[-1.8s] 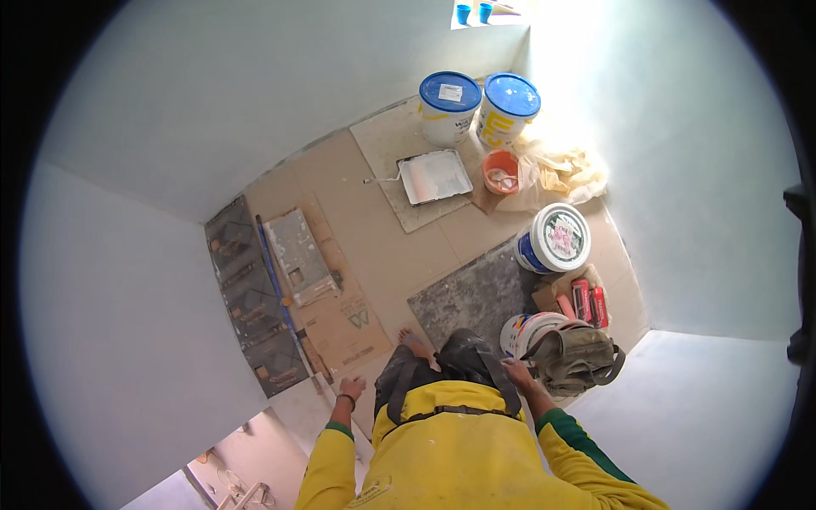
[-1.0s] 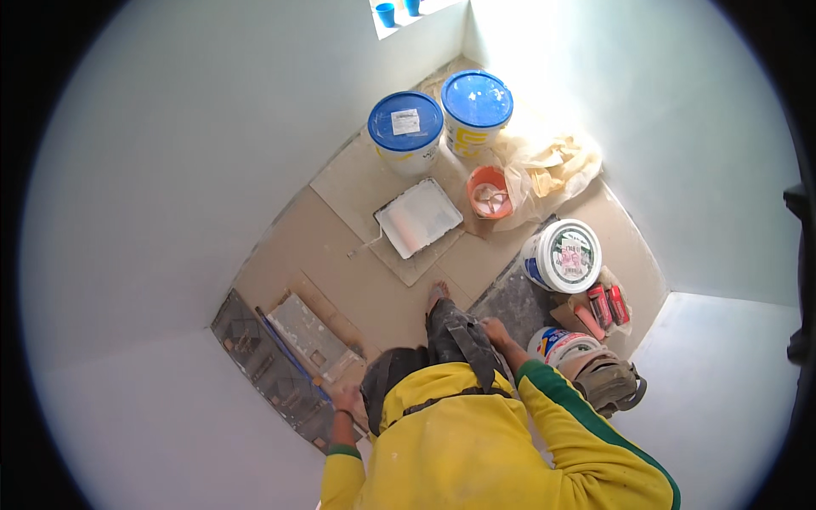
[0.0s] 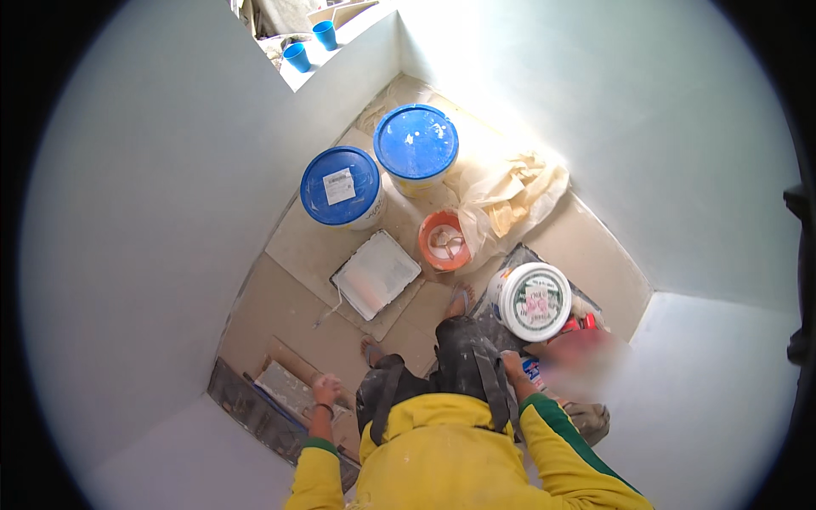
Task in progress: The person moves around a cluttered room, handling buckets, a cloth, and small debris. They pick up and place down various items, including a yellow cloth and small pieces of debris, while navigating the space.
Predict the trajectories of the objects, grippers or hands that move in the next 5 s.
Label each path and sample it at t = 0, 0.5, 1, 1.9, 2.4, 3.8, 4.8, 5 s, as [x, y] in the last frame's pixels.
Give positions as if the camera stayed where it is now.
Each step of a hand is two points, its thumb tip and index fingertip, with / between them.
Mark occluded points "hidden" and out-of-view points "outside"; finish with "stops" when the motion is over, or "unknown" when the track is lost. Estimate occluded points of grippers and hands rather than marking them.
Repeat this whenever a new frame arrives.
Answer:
small orange bucket with brush: [445, 241] [445, 241] [445, 241] [504, 271] [548, 306] [560, 317] [563, 308] [563, 308]
left hand: [332, 376]/[334, 376] [413, 399]/[409, 397] [406, 407]/[405, 405] [386, 405]/[387, 405] [372, 383]/[374, 381] [354, 352]/[354, 351] [400, 373]/[401, 372] [399, 379]/[398, 378]
right hand: [496, 357]/[498, 358] [443, 290]/[448, 284] [437, 263]/[439, 261] [539, 283]/[532, 293] [572, 316]/[569, 326] [602, 332]/[598, 337] [530, 296]/[533, 285] [511, 286]/[519, 271]

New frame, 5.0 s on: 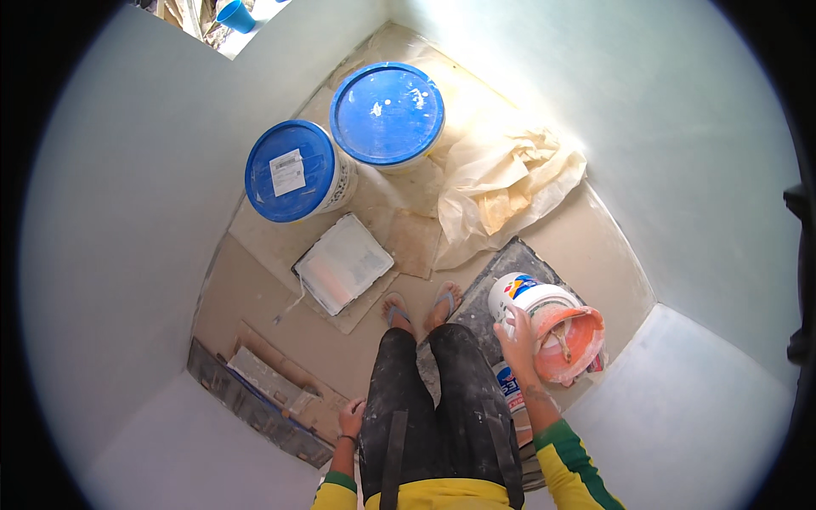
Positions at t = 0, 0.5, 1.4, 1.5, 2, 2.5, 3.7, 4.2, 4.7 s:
paint bucket with paint-spattered blue lid: [388, 117] [388, 117] [388, 117] [388, 117] [388, 117] [388, 117] [384, 120] [387, 119] [423, 143]
pale yellow drop cloth: [505, 182] [505, 182] [519, 174] [519, 174] [510, 172] stops
left hand: [362, 403]/[362, 399] [395, 381]/[393, 378] [397, 357]/[398, 356] [409, 338]/[409, 336] [428, 312]/[430, 311] [402, 264]/[411, 268] [396, 146]/[387, 120] [380, 159]/[348, 142] [375, 206]/[376, 205]
right hand: [498, 327]/[512, 306] [444, 262]/[433, 246] [510, 245]/[513, 243] [509, 242]/[512, 239] [460, 258]/[452, 241] [447, 256]/[445, 241] [458, 95]/[447, 106] [398, 92]/[397, 103] [406, 142]/[407, 163]

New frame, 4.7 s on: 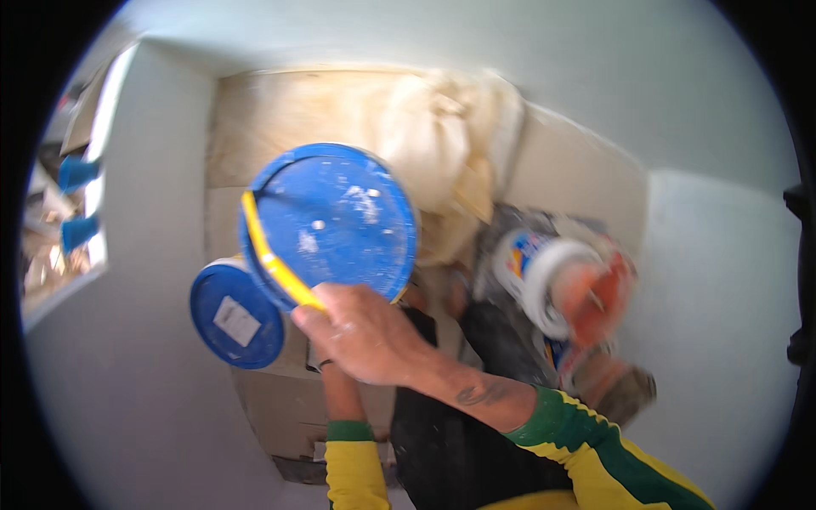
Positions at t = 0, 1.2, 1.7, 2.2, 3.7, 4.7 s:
paint bucket with paint-spattered blue lid: [329, 229] [522, 408] [513, 403] [503, 395] stops
pale yellow drop cloth: [433, 147] [433, 147] [433, 147] [433, 147] [433, 167] [440, 172]
left hand: [334, 305]/[334, 297] [339, 423]/[318, 399] [380, 435]/[368, 418] [385, 432]/[373, 422] [348, 199]/[350, 194] [393, 252]/[384, 227]
right hand: [307, 315]/[328, 320] [541, 454]/[538, 462] [519, 454]/[514, 456] [521, 396]/[512, 390] [445, 225]/[431, 223] [462, 257]/[460, 261]

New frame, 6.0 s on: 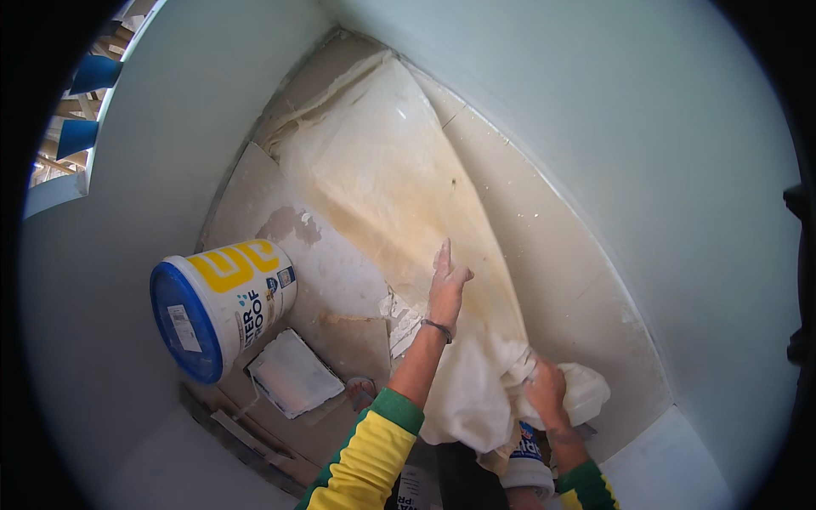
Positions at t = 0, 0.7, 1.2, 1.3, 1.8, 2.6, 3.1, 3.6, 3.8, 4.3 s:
pale yellow drop cloth: [453, 319] [387, 397] [375, 359] [411, 323] [371, 270] [430, 264] [459, 254] [473, 252] [500, 271] [524, 457]
left hand: [480, 270]/[444, 238] [355, 356]/[340, 332] [308, 373]/[311, 352] [308, 378]/[310, 361] [337, 395]/[336, 387] [457, 374]/[450, 366] [433, 359]/[447, 336] [448, 340]/[459, 324] [486, 393]/[497, 386] outside
right hand: [524, 376]/[528, 359] outside [490, 456]/[481, 429] [502, 362]/[498, 326] [351, 166]/[366, 153] [385, 248]/[397, 246] [423, 262]/[439, 254] [496, 324]/[500, 320] [540, 430]/[542, 419] unknown

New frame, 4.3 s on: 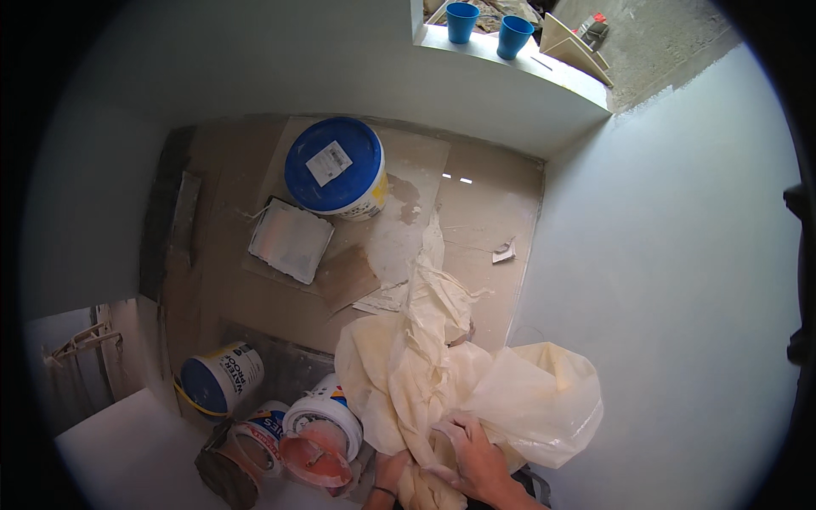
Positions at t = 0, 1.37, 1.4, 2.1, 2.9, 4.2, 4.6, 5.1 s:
pale yellow drop cloth: [446, 382] [498, 286] [492, 283] [229, 262] [166, 258] stops
large white board with torn corner: [376, 229] [376, 229] [376, 229] [376, 229] [376, 229] [376, 229] [392, 238] [380, 234]
paint bucket with labelled blue lid: [337, 170] [337, 170] [337, 170] [337, 170] [337, 170] [337, 170] [337, 170] [346, 186]
left hand: [415, 445]/[407, 428] [408, 506]/[411, 504] [414, 507]/[416, 505] [284, 464]/[286, 459] [293, 433]/[298, 427] [377, 302]/[368, 316] [367, 300]/[368, 304] [365, 290]/[369, 293]
right hand: [431, 472]/[436, 425] [445, 287]/[449, 289] [433, 291]/[438, 293] [127, 268]/[130, 275] [428, 315]/[439, 311] [432, 230]/[434, 240] [434, 229]/[432, 242] [425, 235]/[429, 243]

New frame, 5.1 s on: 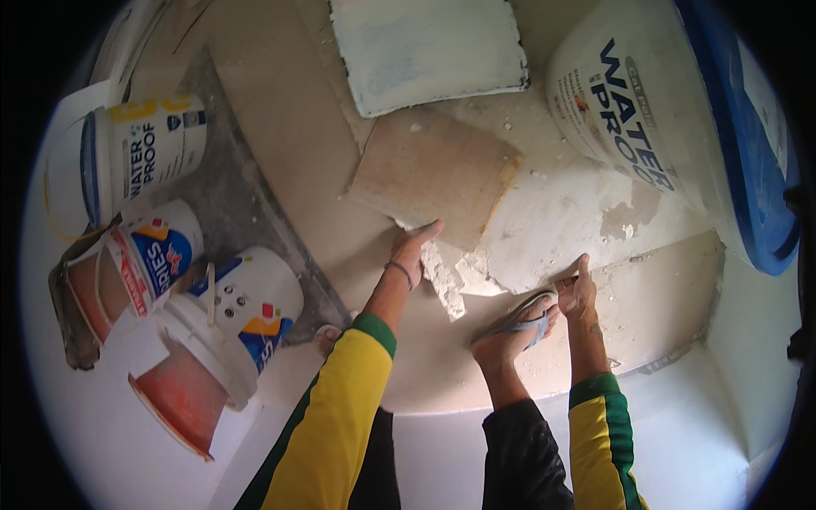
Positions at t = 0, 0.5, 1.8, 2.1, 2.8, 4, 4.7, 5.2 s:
large white board with torn corner: [542, 166] [496, 163] [451, 112] outside outside [459, 1] outside outside
paint bucket with labelled blue lid: [676, 115] [652, 103] [632, 47] [588, 70] [588, 70] [627, 126] outside outside
paint tray with roller: [430, 48] [420, 33] [314, 53] [305, 52] [305, 52] [319, 64] [289, 49] [289, 49]
small brown plywood piece: [435, 176] [417, 170] [362, 210] [356, 213] [356, 213] [363, 214] [342, 208] [342, 208]
left hand: [441, 223]/[439, 222] [427, 214]/[432, 209] [386, 273]/[387, 278] [352, 348]/[346, 335] [582, 480]/[581, 455] [628, 298]/[626, 296] [555, 304]/[549, 301] [592, 482]/[581, 460]
right hand: [587, 254]/[572, 258] [581, 256]/[569, 261] [546, 291]/[540, 301] [531, 394]/[528, 390] unknown

